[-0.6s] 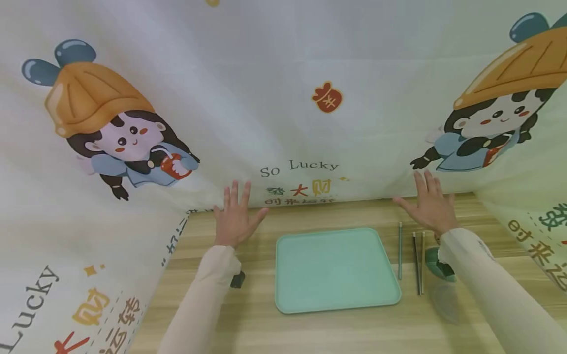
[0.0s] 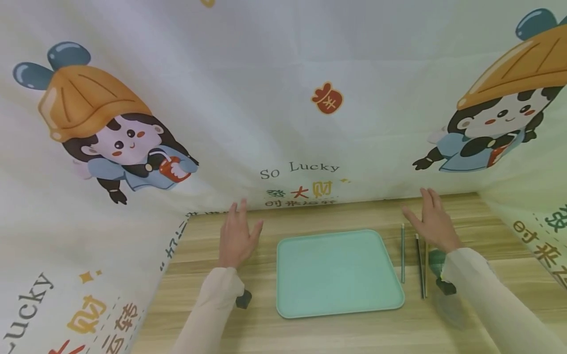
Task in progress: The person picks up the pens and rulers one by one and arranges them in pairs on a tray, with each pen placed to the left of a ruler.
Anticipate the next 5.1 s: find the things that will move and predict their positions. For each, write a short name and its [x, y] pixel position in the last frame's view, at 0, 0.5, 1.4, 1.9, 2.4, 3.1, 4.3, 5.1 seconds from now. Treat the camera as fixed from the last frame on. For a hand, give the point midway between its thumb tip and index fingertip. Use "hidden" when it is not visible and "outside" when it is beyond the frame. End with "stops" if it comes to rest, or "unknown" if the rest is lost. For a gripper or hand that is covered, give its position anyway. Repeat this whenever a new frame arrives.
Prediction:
left hand: [250, 206] [251, 219] [266, 244] [267, 257] [271, 262] [274, 268] stops
right hand: [397, 196] [404, 211] [410, 242] [413, 252] [413, 258] [411, 264] [406, 265] [406, 264]

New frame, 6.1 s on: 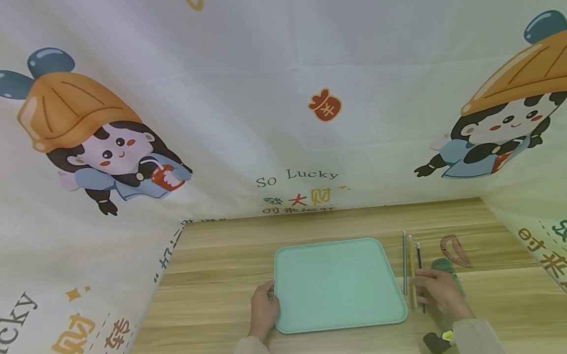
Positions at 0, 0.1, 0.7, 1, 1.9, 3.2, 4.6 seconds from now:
yellow pencil: [413, 272] [411, 272] [395, 273] [387, 275] [367, 282] [343, 286] [315, 289]
right hand: [399, 268] [397, 268] [383, 269] [374, 272] [357, 277] [335, 283] [308, 286]

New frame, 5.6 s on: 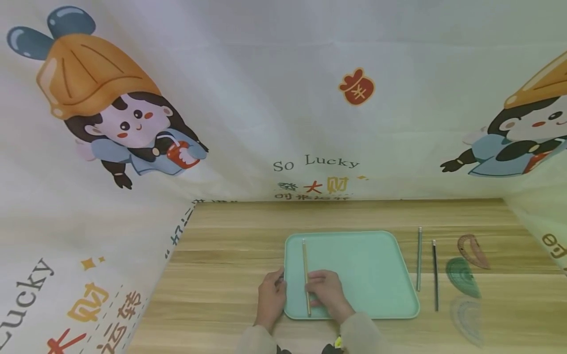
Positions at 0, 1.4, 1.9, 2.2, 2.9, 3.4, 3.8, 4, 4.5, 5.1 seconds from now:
right hand: [298, 274] [292, 276] [292, 275] [291, 273] [309, 281] [323, 291] [337, 297] [344, 299] [361, 301] [382, 302]

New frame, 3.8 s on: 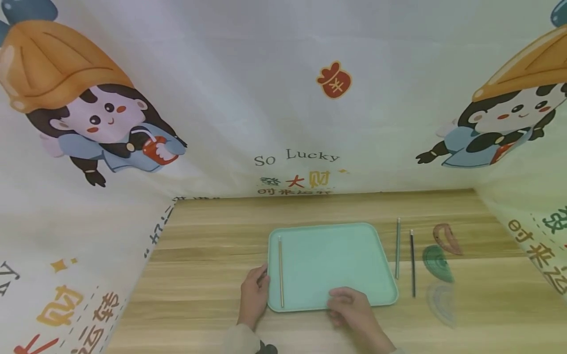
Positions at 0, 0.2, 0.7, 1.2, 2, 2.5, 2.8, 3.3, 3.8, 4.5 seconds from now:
right hand: [320, 289] [327, 290] [343, 292] [363, 291] [381, 290] [399, 286] [409, 280] [420, 284] [422, 287] [419, 291]

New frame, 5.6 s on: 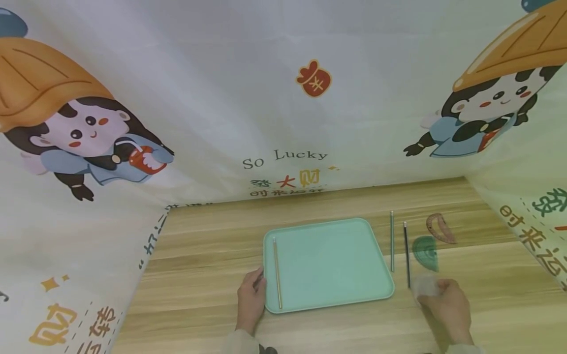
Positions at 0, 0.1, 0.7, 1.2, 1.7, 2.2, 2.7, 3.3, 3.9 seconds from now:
clear blue protractor: [424, 292] [423, 292] [420, 295] [418, 294] [416, 290] [408, 285] [397, 283] [381, 282] [367, 277]
right hand: [413, 283] [413, 282] [411, 278] [407, 276] [406, 272] [398, 270] [389, 271] [376, 271] [361, 265]

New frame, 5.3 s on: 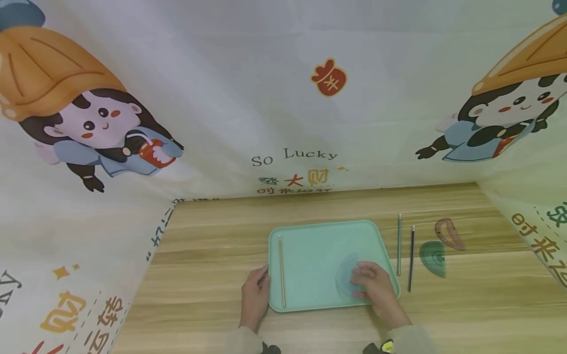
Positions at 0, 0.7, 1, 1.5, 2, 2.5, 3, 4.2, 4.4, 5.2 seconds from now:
clear blue protractor: [349, 277] [334, 274] [328, 273] [321, 272] [307, 269] [301, 267] stops
right hand: [343, 264] [329, 259] [324, 260] [316, 260] [303, 256] [297, 255] [296, 256] [298, 256] [298, 256] [303, 252]

